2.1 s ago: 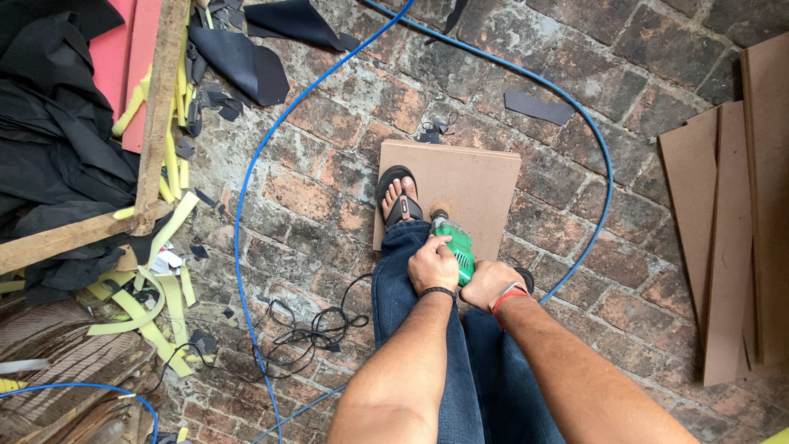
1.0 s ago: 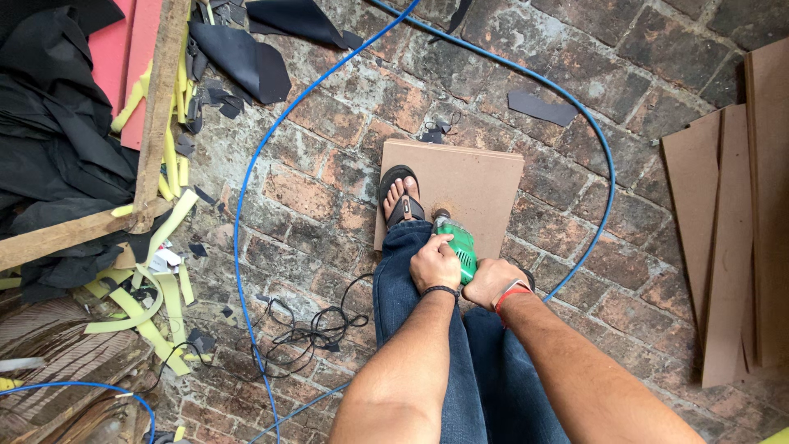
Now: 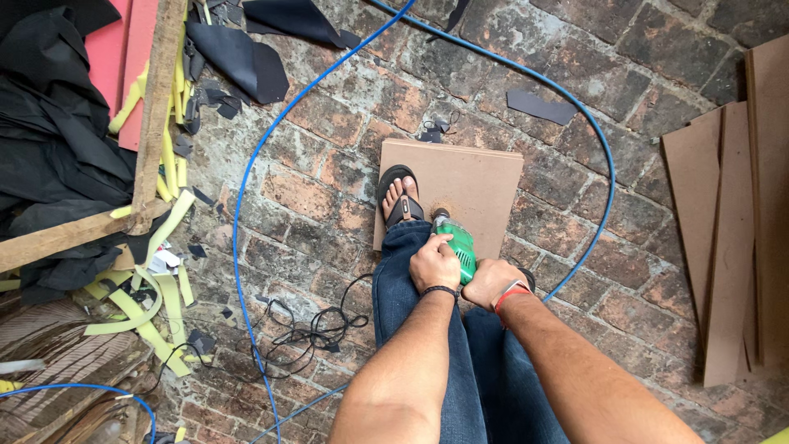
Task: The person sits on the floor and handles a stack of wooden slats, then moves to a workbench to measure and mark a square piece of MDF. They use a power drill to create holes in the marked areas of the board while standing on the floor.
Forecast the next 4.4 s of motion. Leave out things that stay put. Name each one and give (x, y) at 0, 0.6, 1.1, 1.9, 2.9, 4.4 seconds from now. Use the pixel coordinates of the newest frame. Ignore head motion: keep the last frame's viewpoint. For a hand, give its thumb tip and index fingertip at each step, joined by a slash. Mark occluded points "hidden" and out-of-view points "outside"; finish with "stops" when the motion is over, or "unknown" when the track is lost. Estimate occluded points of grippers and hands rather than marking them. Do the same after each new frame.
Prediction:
green power drill: (460, 248) (459, 247) (460, 246) (459, 246) (458, 246) (465, 267)
left hand: (443, 242)/(450, 236) (443, 241)/(450, 234) (442, 240)/(451, 234) (442, 239)/(449, 233) (443, 239)/(450, 232) (465, 258)/(460, 250)
right hand: (476, 289)/(479, 281) (475, 288)/(479, 281) (476, 287)/(479, 280) (474, 286)/(478, 279) (476, 285)/(480, 277) (470, 313)/(481, 297)

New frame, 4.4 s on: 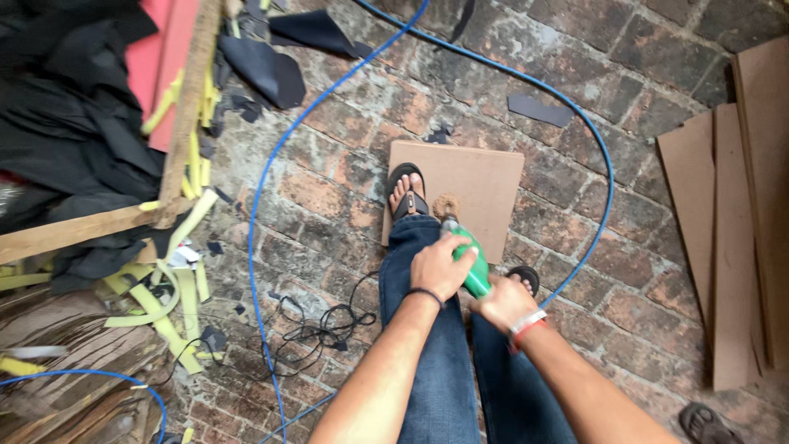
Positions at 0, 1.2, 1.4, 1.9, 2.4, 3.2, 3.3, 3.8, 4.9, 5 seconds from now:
green power drill: (469, 260) (502, 307) (531, 319) (539, 335) (550, 355) (533, 435) (530, 435) (517, 430) (538, 406) (531, 404)
stack of square MDF boards: (454, 201) (454, 201) (453, 204) (450, 208) (448, 215) (440, 281) (440, 274) (444, 263) (440, 223) (434, 233)
left hand: (468, 249)/(463, 243) (395, 237)/(404, 216) (428, 194)/(436, 154) (442, 186)/(446, 145) (433, 194)/(438, 165) (409, 290)/(428, 246) (409, 289)/(424, 244) (418, 279)/(422, 241) (412, 269)/(416, 255) (416, 287)/(417, 276)
right hand: (473, 305)/(485, 291) (491, 369)/(486, 363) (520, 381)/(517, 358) unknown

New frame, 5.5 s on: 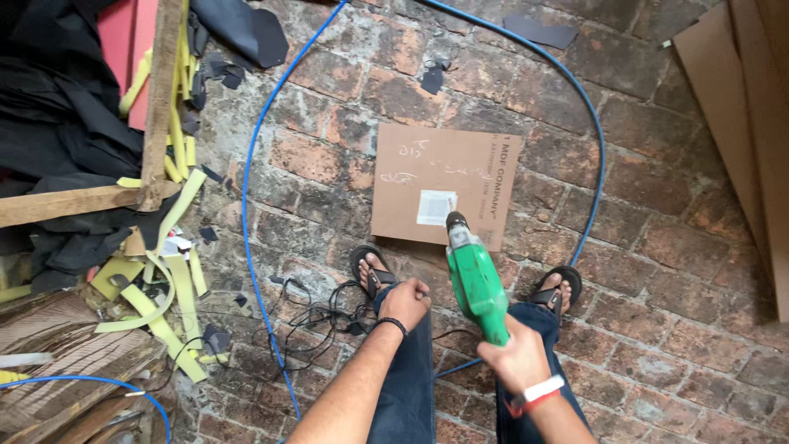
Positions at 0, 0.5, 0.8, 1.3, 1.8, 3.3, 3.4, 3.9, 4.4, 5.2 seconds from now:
green power drill: (476, 277) (464, 253) (467, 253) (466, 255) (467, 248) (425, 241) (439, 228) (447, 216) (445, 216) (448, 202)
left hand: (427, 299)/(424, 289) (408, 285)/(405, 277) (428, 256)/(423, 253) (470, 251)/(455, 231) (476, 245)/(476, 236) (406, 225)/(409, 226) (417, 216)/(419, 217) (440, 197)/(430, 196) (437, 206)/(426, 204) (452, 210)/(433, 190)
right hand: (485, 343)/(490, 329) (469, 307)/(480, 299) (472, 306)/(484, 300) (467, 311)/(480, 304) (473, 306)/(486, 298) (420, 268)/(433, 272) (434, 261)/(446, 259) (455, 250)/(459, 252) (449, 261)/(455, 251) (456, 233)/(462, 234)

